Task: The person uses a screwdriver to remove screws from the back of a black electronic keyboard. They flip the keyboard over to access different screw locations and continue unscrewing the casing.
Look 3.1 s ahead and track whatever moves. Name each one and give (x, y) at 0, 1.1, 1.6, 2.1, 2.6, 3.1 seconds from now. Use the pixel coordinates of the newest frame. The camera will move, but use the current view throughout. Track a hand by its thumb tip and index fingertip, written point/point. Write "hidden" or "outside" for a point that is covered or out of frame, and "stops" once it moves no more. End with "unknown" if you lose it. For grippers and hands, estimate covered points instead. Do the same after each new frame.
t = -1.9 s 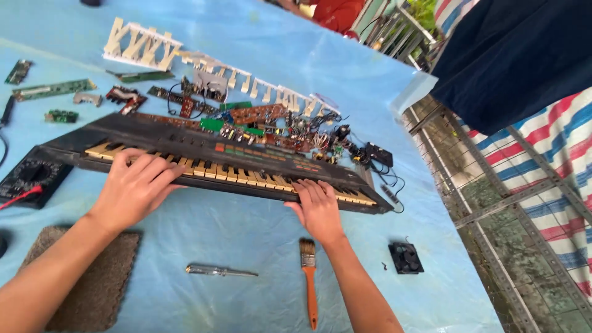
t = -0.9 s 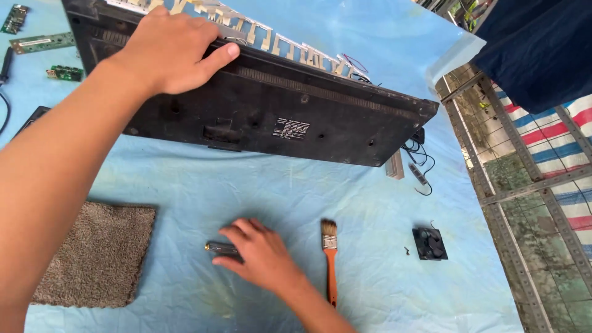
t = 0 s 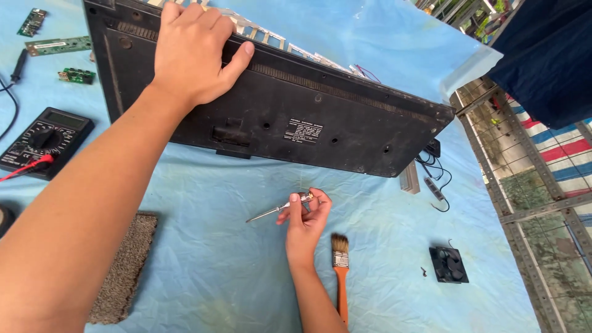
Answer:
black electronic keyboard: (268, 104) hidden hidden (272, 107) (280, 111) (279, 110)
clear-handled screwdriver: (281, 207) (249, 223) (243, 230) (239, 230) (233, 228) (232, 224)
right hand: (295, 196)/(308, 192) (252, 231)/(250, 219) (250, 234)/(242, 222) (248, 237)/(245, 226) (244, 234)/(241, 226) (241, 230)/(238, 223)

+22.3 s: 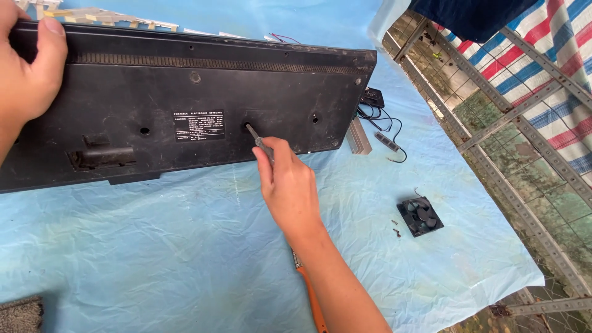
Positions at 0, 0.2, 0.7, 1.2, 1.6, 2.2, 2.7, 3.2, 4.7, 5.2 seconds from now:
left hand: (54, 22)/(31, 30) (55, 21)/(32, 29) (54, 19)/(34, 36) (53, 21)/(29, 34) (54, 20)/(26, 32) (57, 22)/(27, 38) (57, 23)/(26, 37) (57, 24)/(27, 37) (52, 19)/(45, 19) (56, 21)/(39, 29)
right hand: (258, 155)/(267, 149) (256, 155)/(263, 151) (266, 153)/(273, 151) (262, 151)/(274, 137) (262, 148)/(268, 135) (271, 153)/(273, 143) (257, 148)/(267, 137) (271, 161)/(275, 148) (262, 150)/(272, 146) (269, 149)/(275, 144)

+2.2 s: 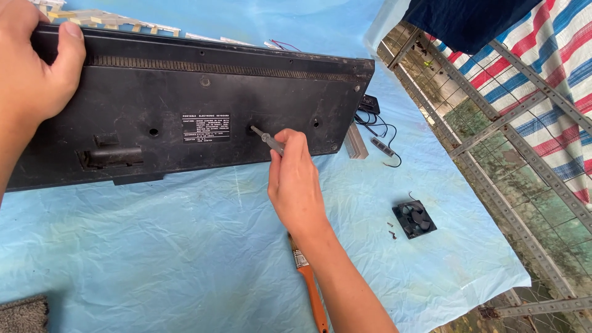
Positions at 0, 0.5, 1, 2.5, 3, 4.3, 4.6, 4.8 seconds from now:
left hand: (71, 26)/(42, 40) (71, 26)/(41, 40) (72, 28)/(42, 39) (68, 23)/(61, 23) (71, 24)/(53, 32) unknown
right hand: (276, 155)/(279, 145) (264, 150)/(272, 140) (276, 163)/(279, 150) (268, 152)/(277, 148) (275, 151)/(280, 147) (274, 154)/(275, 146) (275, 149)/(279, 141) (273, 157)/(275, 146)

